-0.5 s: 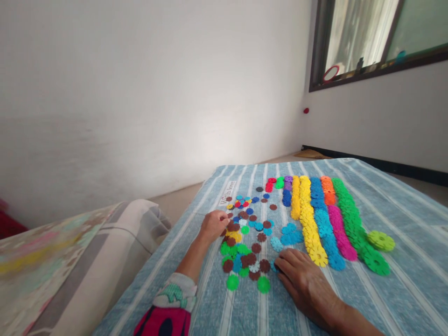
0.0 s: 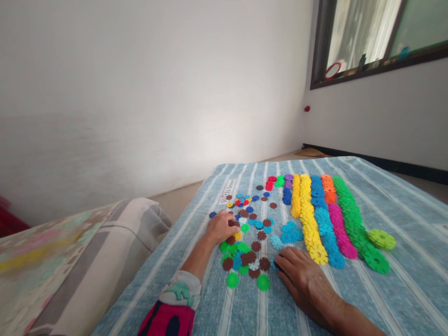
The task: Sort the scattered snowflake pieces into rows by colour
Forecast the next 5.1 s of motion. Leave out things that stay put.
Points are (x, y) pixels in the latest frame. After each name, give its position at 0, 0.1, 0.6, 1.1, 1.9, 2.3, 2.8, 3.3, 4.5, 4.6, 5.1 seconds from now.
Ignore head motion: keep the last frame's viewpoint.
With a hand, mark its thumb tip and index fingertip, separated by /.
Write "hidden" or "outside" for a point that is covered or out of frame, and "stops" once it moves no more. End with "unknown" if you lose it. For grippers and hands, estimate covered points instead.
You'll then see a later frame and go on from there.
small yellow snowflake piece: hidden hidden (231, 231) (231, 231) (227, 227) (229, 228) (231, 228) (231, 226) (226, 226) (225, 225) (260, 214)
left hand: (237, 229)/(235, 225) (237, 229)/(234, 226) (225, 224)/(226, 219) (226, 227)/(223, 228) (225, 232)/(221, 230) (226, 230)/(226, 230) (229, 229)/(232, 225) (230, 230)/(229, 227) (226, 229)/(226, 227) (226, 229)/(225, 227) (259, 216)/(259, 218)

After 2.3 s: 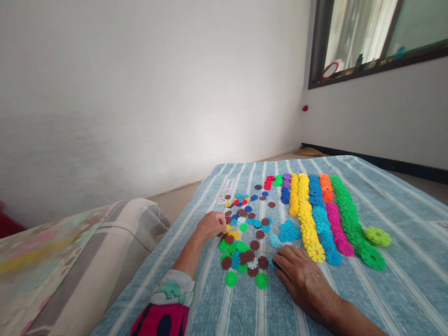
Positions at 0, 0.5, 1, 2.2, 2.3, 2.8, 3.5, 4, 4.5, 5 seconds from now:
small yellow snowflake piece: (227, 228) (230, 227) (229, 226) (225, 226) (224, 225) (259, 213) (293, 206) (293, 207) (293, 208) (293, 212)
left hand: (225, 229)/(225, 229) (227, 229)/(230, 224) (229, 230)/(228, 227) (225, 229)/(225, 227) (224, 229)/(223, 227) (257, 216)/(257, 218) (290, 208)/(294, 209) (288, 209)/(290, 203) (289, 212)/(289, 207) (290, 212)/(291, 209)

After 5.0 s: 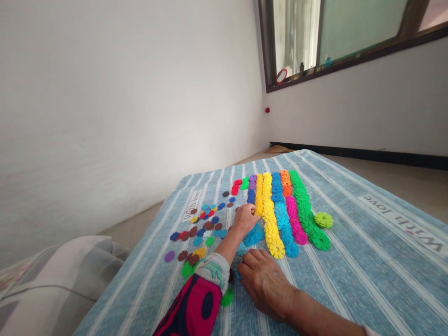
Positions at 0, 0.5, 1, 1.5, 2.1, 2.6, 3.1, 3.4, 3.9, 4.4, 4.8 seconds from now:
small yellow snowflake piece: (201, 252) (201, 252) (201, 252) (201, 258) (202, 257) (204, 255) (200, 254) (220, 235) (257, 215) stops
left hand: (257, 217)/(258, 214) (216, 233)/(219, 234) (197, 259)/(199, 260) (194, 268)/(195, 264) (198, 259)/(198, 259) (203, 261)/(204, 257) (202, 256)/(199, 256) (222, 235)/(219, 237) (255, 217)/(257, 218) (253, 219)/(255, 216) (253, 223)/(253, 221)

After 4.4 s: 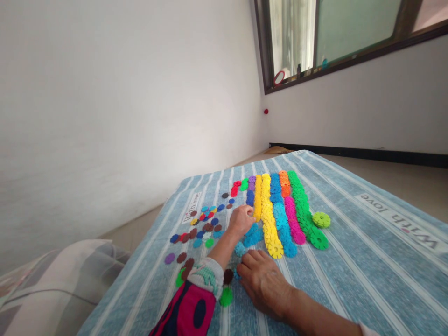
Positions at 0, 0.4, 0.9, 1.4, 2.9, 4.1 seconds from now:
left hand: (252, 220)/(254, 217) (253, 224)/(253, 222) (258, 227)/(257, 227) (261, 235)/(263, 230) (259, 233)/(259, 227) (231, 229)/(232, 231)

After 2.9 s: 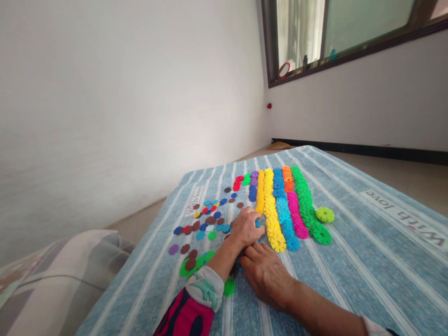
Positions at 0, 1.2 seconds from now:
left hand: (261, 227)/(261, 221) (233, 222)/(234, 225)

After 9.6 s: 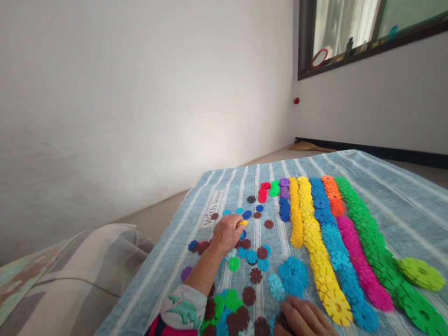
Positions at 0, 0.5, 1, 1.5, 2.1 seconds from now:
small yellow snowflake piece: (242, 224) (243, 223) (245, 222) (270, 232) (300, 240)
left hand: (242, 226)/(243, 226) (242, 226)/(246, 218) (243, 225)/(247, 226) (270, 233)/(275, 237) (297, 243)/(306, 246)

